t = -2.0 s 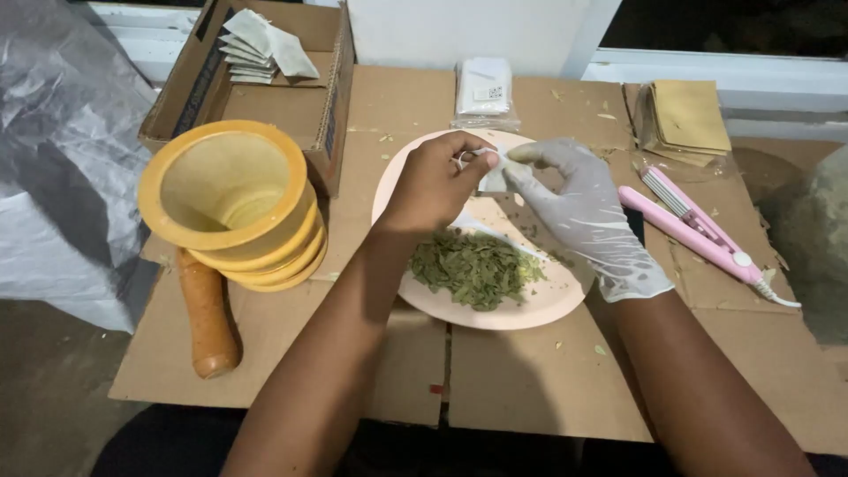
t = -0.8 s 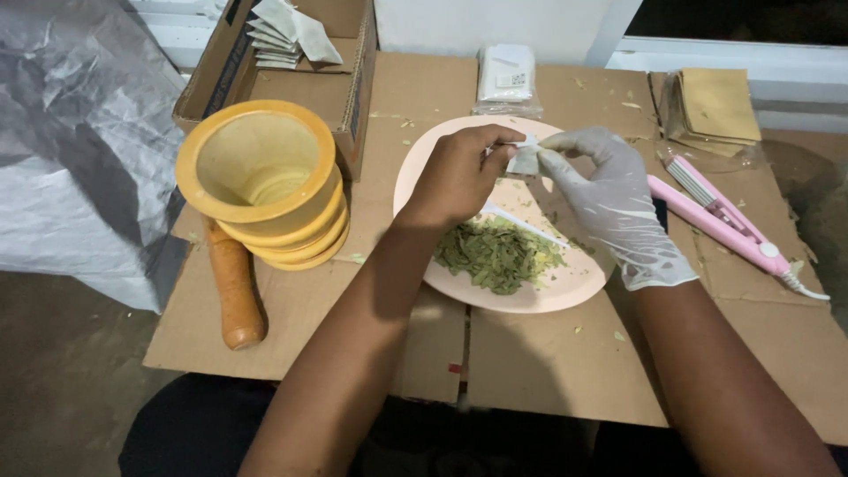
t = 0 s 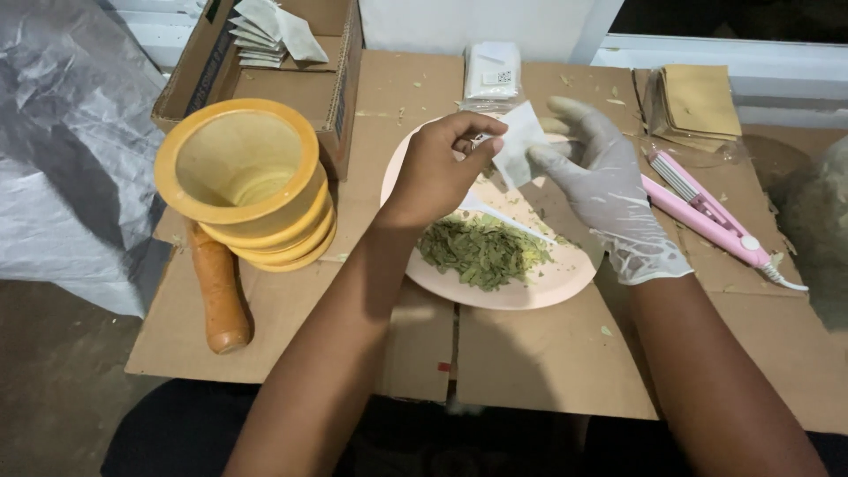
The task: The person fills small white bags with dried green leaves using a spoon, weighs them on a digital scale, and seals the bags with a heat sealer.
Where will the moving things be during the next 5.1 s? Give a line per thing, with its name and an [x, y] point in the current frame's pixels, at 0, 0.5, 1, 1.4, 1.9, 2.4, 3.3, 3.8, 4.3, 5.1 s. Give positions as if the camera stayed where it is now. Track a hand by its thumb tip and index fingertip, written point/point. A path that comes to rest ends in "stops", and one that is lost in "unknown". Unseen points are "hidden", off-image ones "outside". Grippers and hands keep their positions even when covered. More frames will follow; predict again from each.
small white tea bag: [518, 144] [502, 148] [485, 109] [462, 130] [459, 139] [468, 146] [475, 167] [464, 162] [476, 156] [477, 152]
white plastic spoon: [501, 216] [501, 216] [493, 204] [529, 156] [534, 134] [536, 146] [524, 164] [545, 135] [538, 139] [546, 135]
left hand: [494, 147]/[499, 131] [504, 146]/[489, 118] [475, 110]/[470, 99] [459, 133]/[451, 116] [462, 147]/[468, 130] [467, 149]/[476, 133] [490, 184]/[489, 148] [481, 175]/[476, 152] [498, 180]/[488, 136] [498, 161]/[490, 126]
right hand: [528, 149]/[551, 100] [522, 159]/[523, 139] [496, 212]/[503, 204] [547, 166]/[546, 149] [563, 141]/[571, 125] [549, 159]/[551, 145] [516, 172]/[530, 136] [581, 110]/[588, 110] [558, 129]/[566, 113] [574, 123]/[580, 108]

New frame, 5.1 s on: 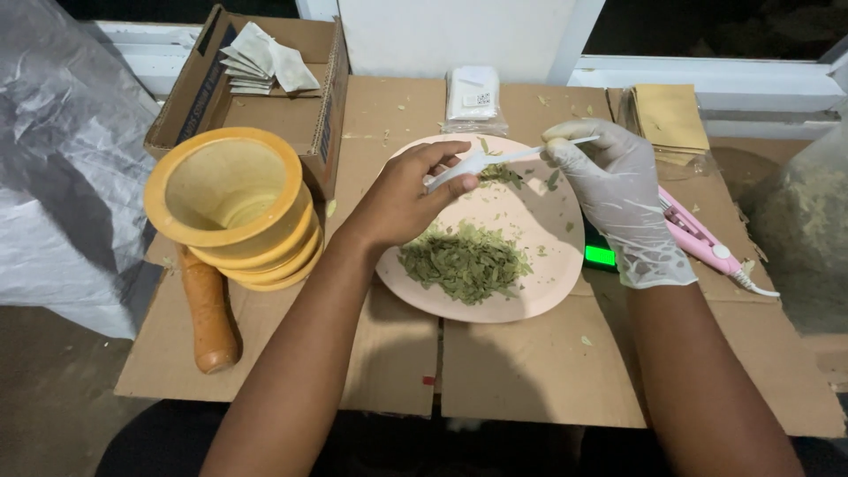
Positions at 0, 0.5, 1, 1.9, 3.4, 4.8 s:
small white tea bag: [454, 171] [455, 180] [448, 175] [430, 168] [457, 151] [459, 150]
white plastic spoon: [518, 154] [521, 158] [550, 130] [552, 125] [533, 131] [528, 137]
left hand: [474, 179]/[466, 146] [469, 206]/[466, 161] [468, 201]/[456, 150] [441, 193]/[424, 147] [423, 162]/[411, 117] [427, 157]/[421, 124]
right hand: [543, 142]/[549, 128] [546, 143]/[547, 135] [596, 107]/[593, 109] [606, 102]/[596, 103] [566, 105]/[571, 103] [576, 114]/[567, 120]

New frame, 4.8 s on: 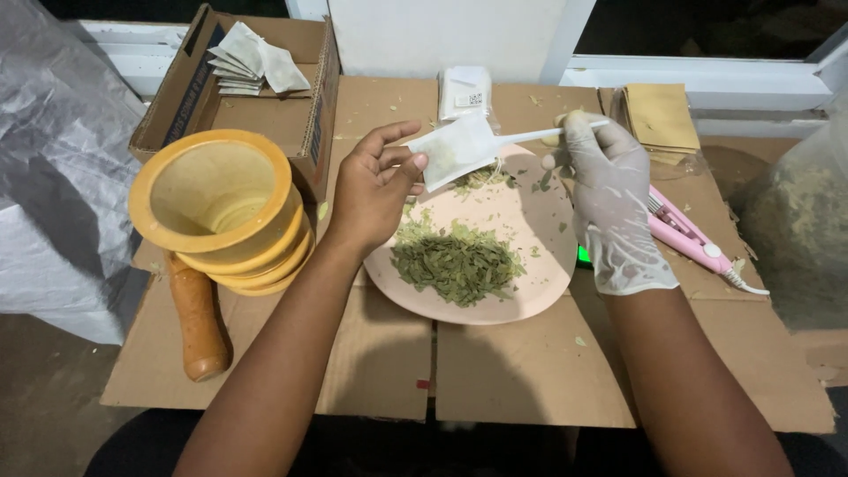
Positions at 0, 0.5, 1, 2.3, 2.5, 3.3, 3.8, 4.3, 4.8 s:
small white tea bag: [453, 151] [452, 154] [452, 151] [446, 159] [445, 162] [451, 166] [453, 170] stops
white plastic spoon: [522, 138] [516, 140] [512, 139] [505, 145] [502, 148] [503, 153] stops
left hand: [420, 158]/[414, 125] [418, 156]/[411, 131] [418, 156]/[418, 140] [447, 197]/[423, 130] [445, 195]/[429, 130] [459, 198]/[453, 128] [459, 202]/[453, 135] [459, 198]/[449, 129] [464, 202]/[456, 136]
right hand: [569, 115]/[561, 121] [556, 117]/[555, 119] [552, 116]/[552, 118] [548, 124]/[544, 123] [546, 125]/[541, 125] [537, 129]/[536, 127] [550, 123]/[541, 123] [539, 131]/[533, 131] [547, 129]/[537, 133]

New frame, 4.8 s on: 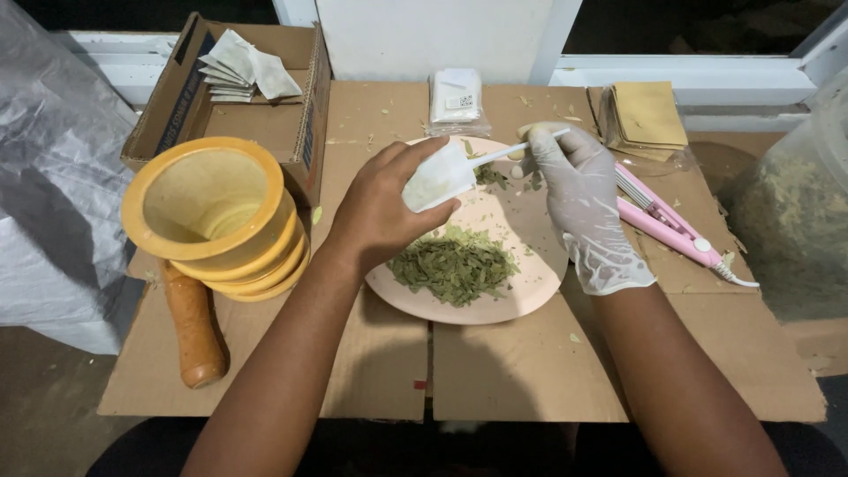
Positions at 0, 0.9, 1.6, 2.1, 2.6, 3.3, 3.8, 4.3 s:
small white tea bag: [439, 176] [432, 170] [435, 172] [428, 165] [426, 167] [402, 154] [383, 149] [399, 168]
white plastic spoon: [492, 156] [494, 151] [489, 157] [504, 145] [494, 152] [525, 136] [506, 138] [475, 215]
left hand: [455, 202]/[445, 137] [445, 191]/[436, 134] [446, 197]/[438, 137] [434, 187]/[427, 131] [425, 188]/[424, 135] [411, 169]/[400, 122] [409, 155]/[410, 134] [410, 152]/[450, 138]
right hand: [535, 128]/[526, 132] [543, 125]/[533, 132] [532, 131]/[524, 135] [550, 117]/[541, 121] [539, 125]/[530, 132] [580, 107]/[573, 115] [546, 119]/[544, 114] [468, 177]/[469, 157]

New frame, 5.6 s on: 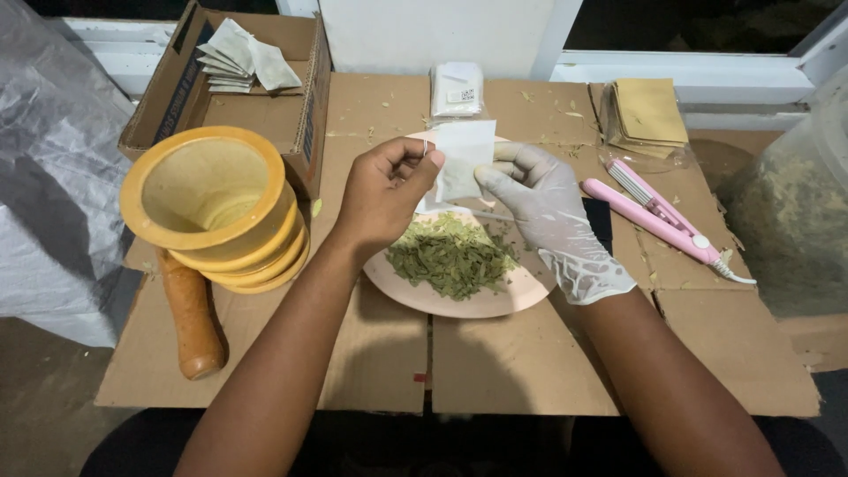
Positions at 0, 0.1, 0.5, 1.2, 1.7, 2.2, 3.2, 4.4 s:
small white tea bag: [462, 159] [465, 158] [475, 147] [626, 191] [604, 202] [607, 202] [606, 203] [619, 171]
left hand: [436, 158]/[435, 157] [438, 159]/[431, 143] [446, 167]/[451, 156] [604, 190]/[606, 181] [586, 204]/[598, 185] [570, 193]/[579, 175] [576, 196]/[582, 180] [601, 181]/[572, 151]
right hand: [468, 169]/[473, 147] [474, 170]/[483, 144] [486, 161]/[499, 142] [634, 197]/[622, 185] [614, 205]/[610, 195] [631, 195]/[623, 184] [630, 196]/[622, 186] [626, 187]/[633, 169]

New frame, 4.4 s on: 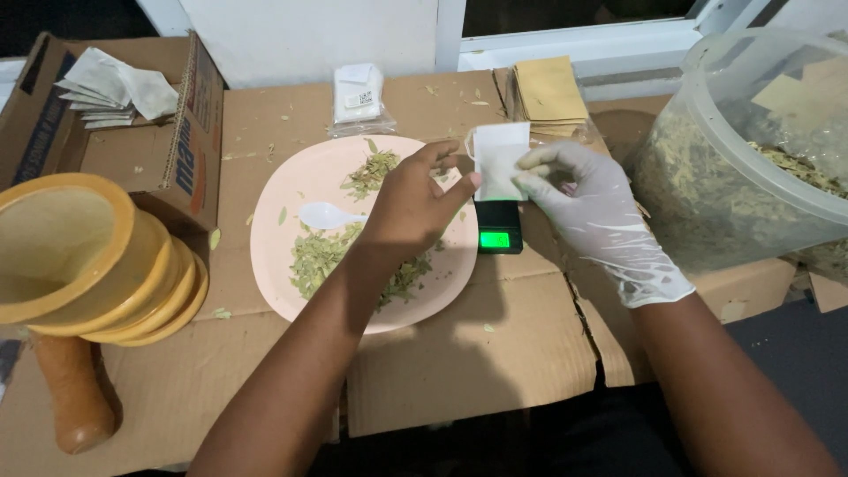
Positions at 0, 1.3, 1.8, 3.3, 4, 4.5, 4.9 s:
small white tea bag: [501, 162] [486, 175] [486, 182] [488, 193] [481, 203] [485, 208] [498, 181]
pink heat sealer: hidden [551, 154] [528, 173] [525, 176] [518, 181] [513, 180] [532, 156]
left hand: [479, 176]/[457, 147] [468, 168]/[473, 174] [464, 173]/[473, 168] [487, 175]/[479, 145] [483, 181]/[475, 150] [485, 180]/[472, 159] [493, 193]/[484, 170]
right hand: [512, 177]/[516, 158] [530, 177]/[541, 118] [497, 196]/[508, 143] [501, 190]/[507, 161] [498, 193]/[503, 169] [509, 174]/[497, 182] [541, 153]/[537, 194]

